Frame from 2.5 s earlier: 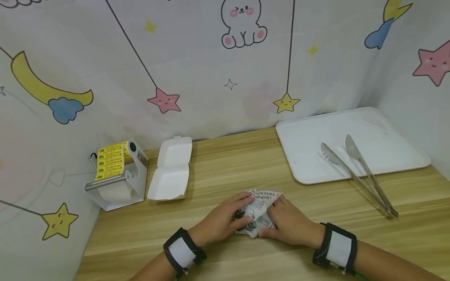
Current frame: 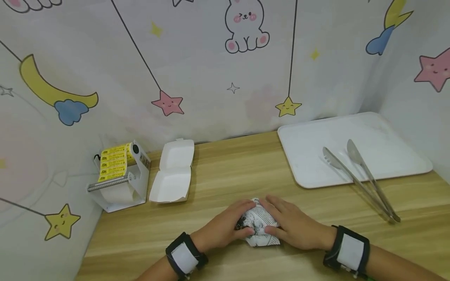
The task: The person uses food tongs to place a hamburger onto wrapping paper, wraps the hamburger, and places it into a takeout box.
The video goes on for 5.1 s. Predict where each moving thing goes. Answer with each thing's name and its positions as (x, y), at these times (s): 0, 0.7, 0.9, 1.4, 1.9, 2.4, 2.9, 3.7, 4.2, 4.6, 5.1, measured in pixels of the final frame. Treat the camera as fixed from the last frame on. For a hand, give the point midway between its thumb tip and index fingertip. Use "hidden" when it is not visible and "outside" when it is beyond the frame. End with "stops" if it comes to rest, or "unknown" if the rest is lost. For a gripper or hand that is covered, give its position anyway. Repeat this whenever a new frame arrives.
yellow sticker label: (112, 176) (112, 176) (112, 176) (112, 176) (112, 176) (112, 176) (112, 176) (112, 176) (113, 179) (118, 176) (125, 176)
left hand: (251, 214) (245, 213) (212, 197) (111, 194) (117, 185) (116, 187) (118, 189) (114, 177) (117, 179) (103, 173) (124, 172)

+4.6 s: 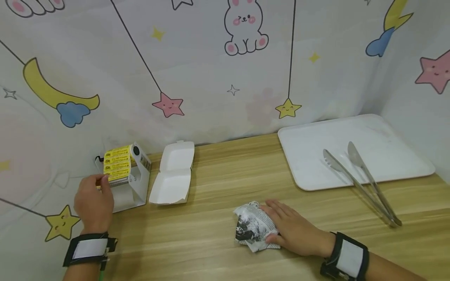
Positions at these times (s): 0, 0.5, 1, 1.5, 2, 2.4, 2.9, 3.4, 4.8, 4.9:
yellow sticker label: (116, 177) (121, 178) (253, 222) (262, 239) (251, 222) (257, 224) (265, 225) (262, 229) (256, 231) (255, 232)
left hand: (103, 174) (123, 173) (245, 233) (254, 243) (249, 237) (253, 230) (260, 234) (256, 238) (252, 230) (252, 231)

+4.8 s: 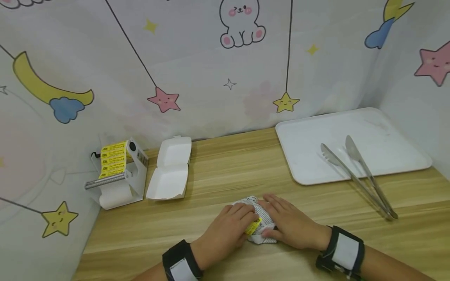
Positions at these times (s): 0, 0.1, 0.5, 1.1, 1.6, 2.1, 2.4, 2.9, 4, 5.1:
hamburger wrapped in newsprint paper: (256, 219) (256, 219) (256, 219) (256, 219) (256, 218) (256, 216) (258, 216) (258, 216) (258, 216) (271, 219)
yellow sticker label: (253, 226) (252, 227) (253, 228) (252, 226) (252, 225) (249, 223) (249, 223) (249, 223) (249, 223) (266, 227)
clamshell takeout burger box: (170, 168) (170, 168) (170, 168) (170, 168) (170, 168) (170, 168) (170, 168) (171, 168) (207, 195) (218, 199)
left hand: (249, 225) (249, 226) (250, 228) (247, 225) (249, 223) (234, 212) (193, 185) (175, 198) (215, 236) (252, 217)
right hand: (256, 215) (255, 215) (255, 215) (255, 215) (254, 213) (256, 210) (267, 208) unknown

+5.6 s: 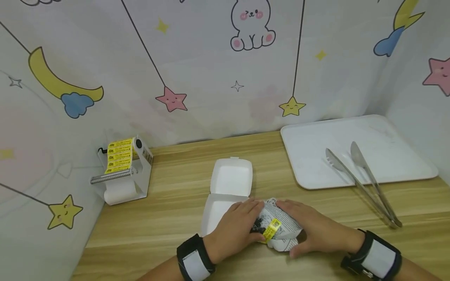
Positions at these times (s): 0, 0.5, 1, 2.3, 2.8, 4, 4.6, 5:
hamburger wrapped in newsprint paper: (277, 224) (274, 225) (248, 214) (220, 222) stops
yellow sticker label: (271, 229) (270, 231) (244, 221) (219, 228) stops
left hand: (260, 219) (259, 220) (232, 209) (211, 221) stops
right hand: (278, 224) (274, 222) (250, 211) (228, 212) (236, 213) (240, 215) (243, 215) (242, 221)

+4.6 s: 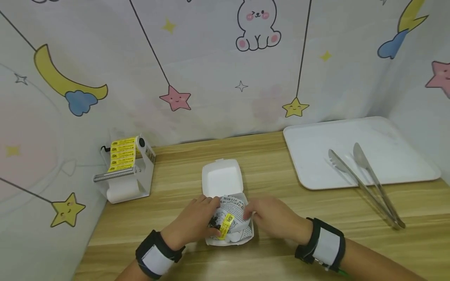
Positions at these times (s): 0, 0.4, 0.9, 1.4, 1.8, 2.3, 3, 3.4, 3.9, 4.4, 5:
clamshell takeout burger box: (226, 201) (226, 201) (226, 201) (226, 200) (226, 194) (230, 207) (232, 209) (233, 208) (235, 208) stops
left hand: (217, 219) (217, 220) (215, 206) (197, 177) (195, 172) (202, 182) (212, 195) (217, 207) (217, 213) stops
right hand: (247, 215) (246, 220) (250, 193) (241, 185) (248, 178) (249, 185) (244, 191) (244, 194) (241, 204) (240, 205) (241, 210)

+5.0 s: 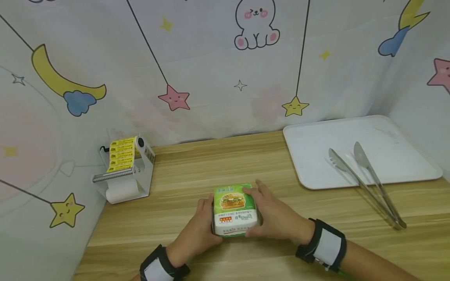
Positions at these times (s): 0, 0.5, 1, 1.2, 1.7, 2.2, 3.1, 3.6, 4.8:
left hand: (215, 213) (225, 213) stops

